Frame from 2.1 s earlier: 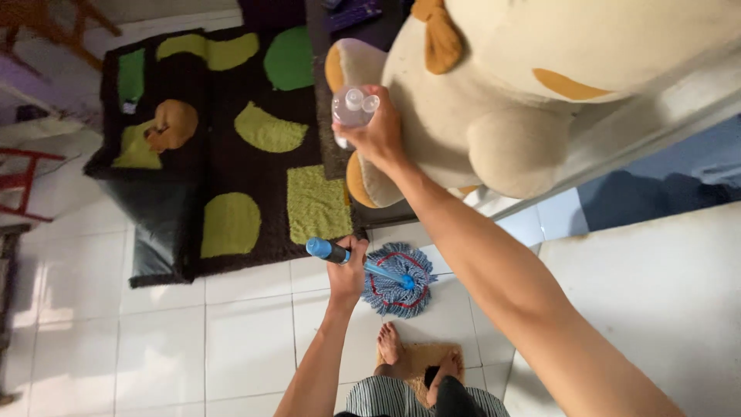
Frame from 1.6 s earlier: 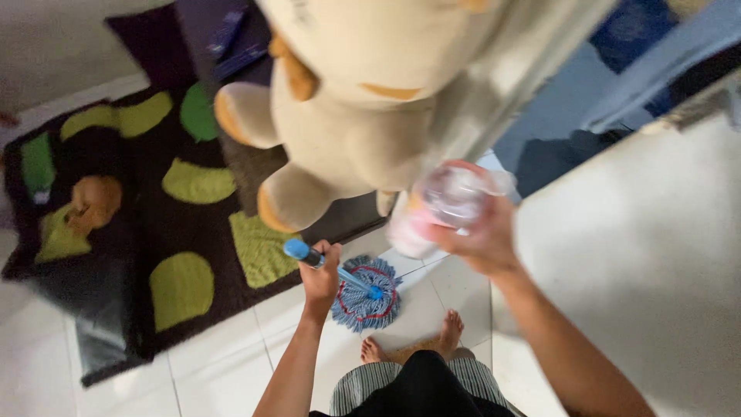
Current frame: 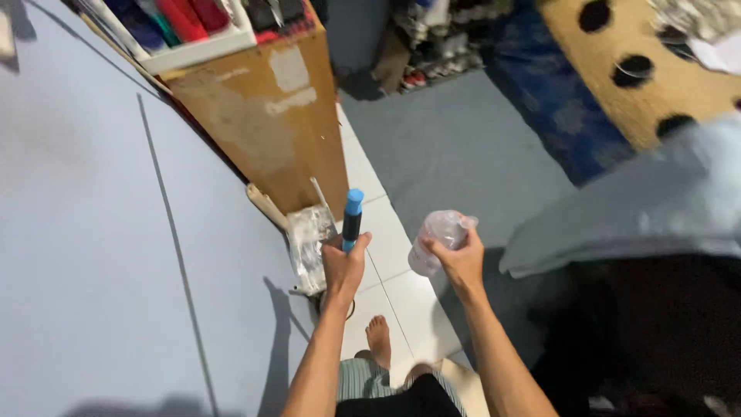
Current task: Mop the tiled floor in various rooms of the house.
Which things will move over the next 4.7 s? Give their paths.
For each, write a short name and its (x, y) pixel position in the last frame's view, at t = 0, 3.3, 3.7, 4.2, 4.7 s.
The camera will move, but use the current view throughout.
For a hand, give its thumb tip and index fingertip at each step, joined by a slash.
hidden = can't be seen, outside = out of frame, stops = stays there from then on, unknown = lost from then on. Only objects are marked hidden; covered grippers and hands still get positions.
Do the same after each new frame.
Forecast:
blue string mop: (350, 237) (344, 226) (338, 290) (332, 378) outside
clear plastic bottle with pink label: (438, 241) (405, 221) (413, 167) (447, 153) (386, 266)
left hand: (365, 232)/(356, 252) (340, 228)/(341, 232) (332, 267)/(331, 283) (308, 352)/(310, 378) outside
right hand: (427, 237)/(445, 214) (404, 227)/(411, 214) (407, 172)/(411, 150) (447, 174)/(444, 133) (413, 286)/(356, 235)

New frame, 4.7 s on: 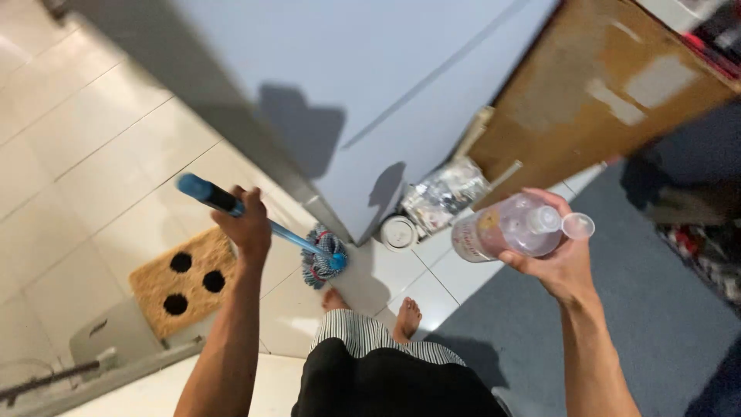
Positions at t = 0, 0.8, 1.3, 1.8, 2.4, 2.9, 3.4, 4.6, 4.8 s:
blue string mop: (278, 231) outside outside outside outside (34, 31) (122, 195) (614, 268) (697, 261)
clear plastic bottle with pink label: (509, 229) (89, 112) outside outside outside outside outside hidden hidden
white door with metal handle: (197, 392) (197, 392) (197, 392) (197, 392) (197, 392) (197, 392) outside (377, 377) (377, 377)
left hand: (257, 191)/(256, 210) outside outside outside outside (47, 47)/(29, 40) (126, 222)/(119, 210) (727, 266)/outside outside
right hand: (500, 258)/(524, 197) (75, 138)/(95, 85) outside outside (207, 0)/outside (159, 273)/(147, 296) (207, 384)/outside (582, 274)/(603, 252) (675, 265)/(713, 238)

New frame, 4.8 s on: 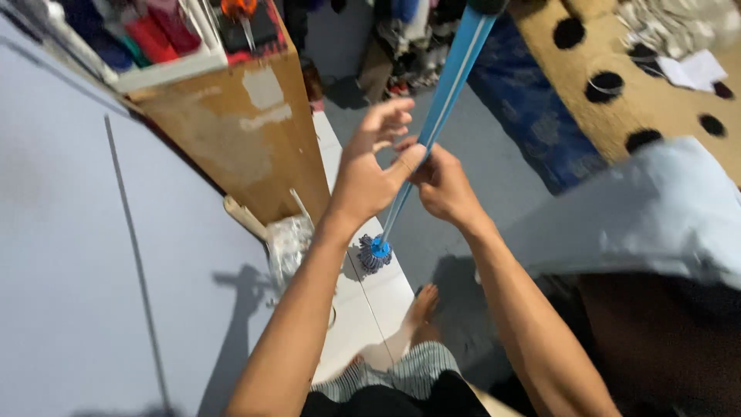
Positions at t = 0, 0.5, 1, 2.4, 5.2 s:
blue string mop: (415, 168) (423, 7) outside (387, 44) (388, 78)
left hand: (423, 148)/(407, 102) outside outside (396, 33)/(399, 45) (411, 54)/(405, 57)
right hand: (413, 181)/(400, 152) (411, 30)/(409, 10) outside outside unknown

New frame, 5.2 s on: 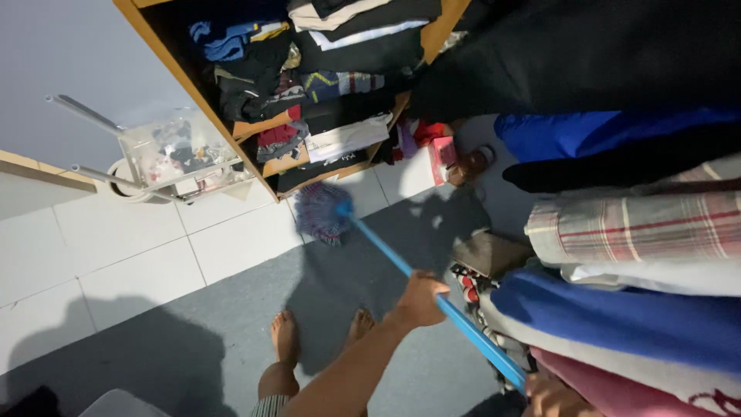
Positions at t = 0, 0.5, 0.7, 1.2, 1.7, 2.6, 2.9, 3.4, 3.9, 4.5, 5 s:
blue string mop: (405, 269) (468, 246) (450, 253) (413, 254) (459, 234) (114, 330) (62, 324) (100, 250) outside outside outside
left hand: (444, 308)/(441, 298) (500, 286)/(502, 271) (485, 298)/(477, 293) (447, 281)/(436, 277) (489, 268)/(488, 260) (220, 313)/(211, 312) (193, 289)/(180, 294) (215, 248)/(209, 240) (109, 222)/(104, 231) outside outside

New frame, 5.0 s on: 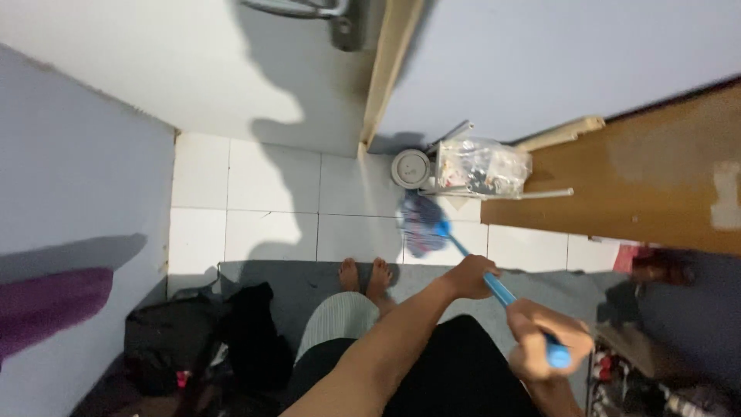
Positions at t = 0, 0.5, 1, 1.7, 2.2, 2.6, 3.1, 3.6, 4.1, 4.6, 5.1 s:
blue string mop: (472, 262) (351, 270) (269, 282) (310, 315) (327, 281) (346, 278) (355, 295) (208, 255) (75, 231) (12, 271) (37, 208)
left hand: (496, 290)/(486, 283) (383, 290)/(374, 284) (323, 302)/(324, 279) (362, 276)/(391, 271) (397, 274)/(406, 252) (390, 295)/(385, 286) (380, 327)/(378, 313) (281, 265)/(281, 259) (168, 215)/(164, 213) (97, 245)/(91, 243) (132, 199)/(131, 191)
right hand: (524, 319)/(524, 329) (332, 344)/(342, 363) (250, 366)/(261, 337) (280, 389)/(370, 349) (322, 281)/(367, 293) (365, 306)/(355, 326) (343, 327)/(340, 351) (147, 288)/(160, 297) outside/(8, 271) outside outside

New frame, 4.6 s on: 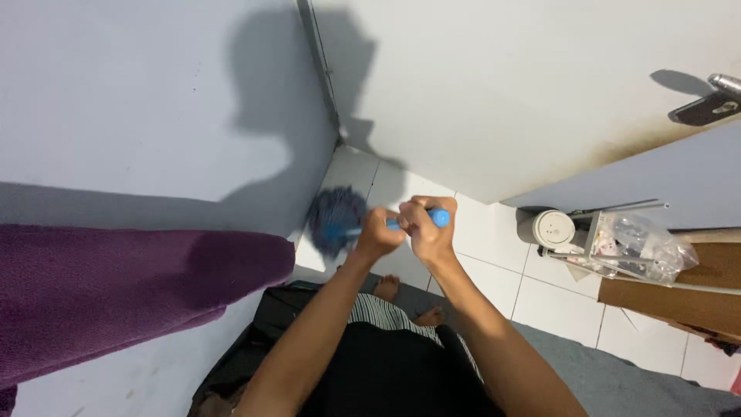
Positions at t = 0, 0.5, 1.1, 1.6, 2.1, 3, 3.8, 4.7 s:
blue string mop: (376, 227) (389, 183) (374, 226) (479, 244) (617, 345) (571, 303) (464, 250) (498, 289)
left hand: (402, 223)/(396, 221) (413, 194)/(413, 186) (404, 215)/(399, 219) (507, 257)/(501, 258) (606, 371)/(593, 355) (578, 329)/(571, 327) (484, 267)/(468, 264) (500, 305)/(495, 297)
right hand: (409, 206)/(414, 227) (417, 204)/(419, 217) (425, 197)/(435, 222) (564, 265)/(556, 283) (638, 366)/(634, 384) (672, 369)/(649, 387) (515, 275)/(504, 291) (535, 308)/(544, 331)

